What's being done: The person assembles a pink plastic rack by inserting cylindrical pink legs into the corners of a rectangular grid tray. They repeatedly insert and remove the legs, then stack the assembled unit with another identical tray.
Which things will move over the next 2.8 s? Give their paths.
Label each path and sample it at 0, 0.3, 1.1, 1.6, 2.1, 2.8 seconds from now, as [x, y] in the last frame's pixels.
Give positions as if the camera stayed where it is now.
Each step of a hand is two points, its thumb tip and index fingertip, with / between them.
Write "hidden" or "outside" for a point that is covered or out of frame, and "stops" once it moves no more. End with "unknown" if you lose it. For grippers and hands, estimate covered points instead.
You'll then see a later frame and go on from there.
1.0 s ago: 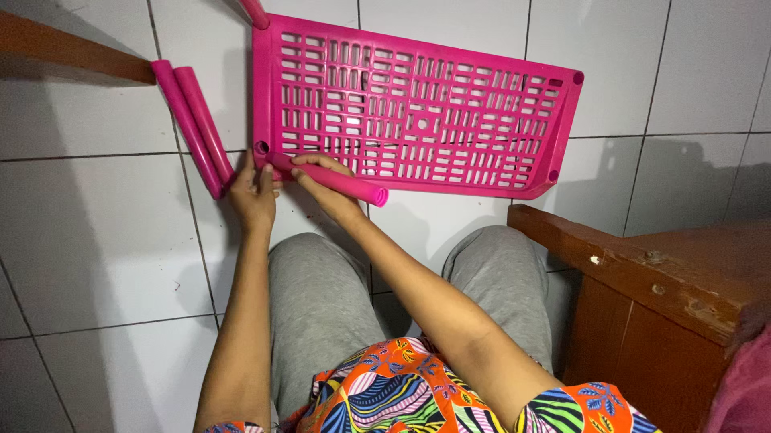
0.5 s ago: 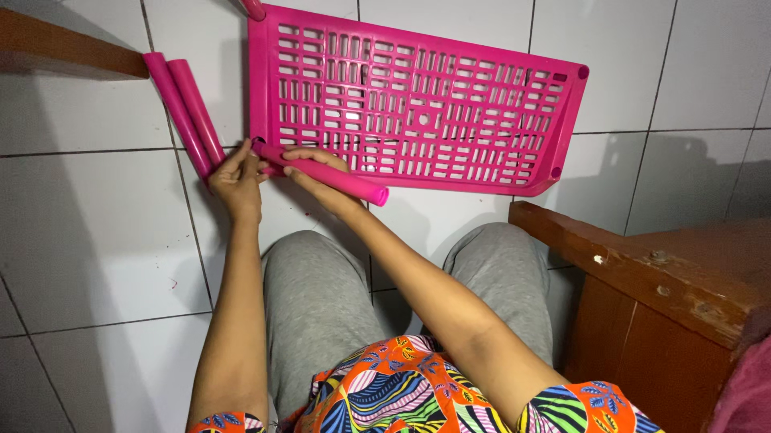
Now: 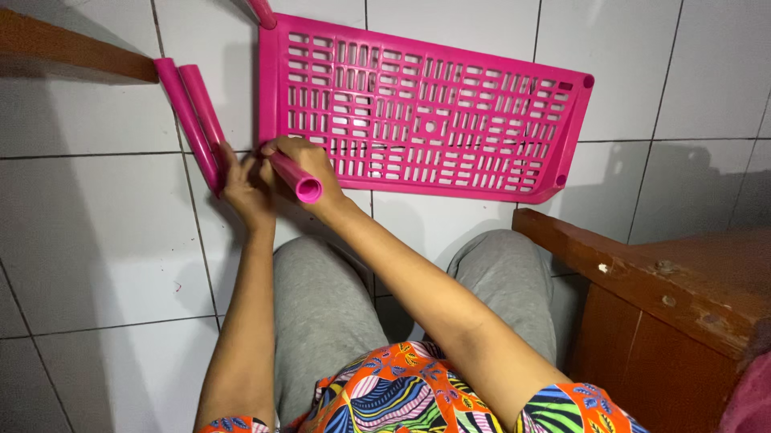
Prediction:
pink cylindrical plastic leg: [292, 173] [284, 171] [254, 175] [244, 170] [246, 165] [255, 156]
left hand: [264, 161]/[229, 145] [261, 160]/[262, 160] [275, 172]/[258, 167] [275, 172]/[260, 160] [269, 166]/[266, 182] [272, 164]/[270, 167]

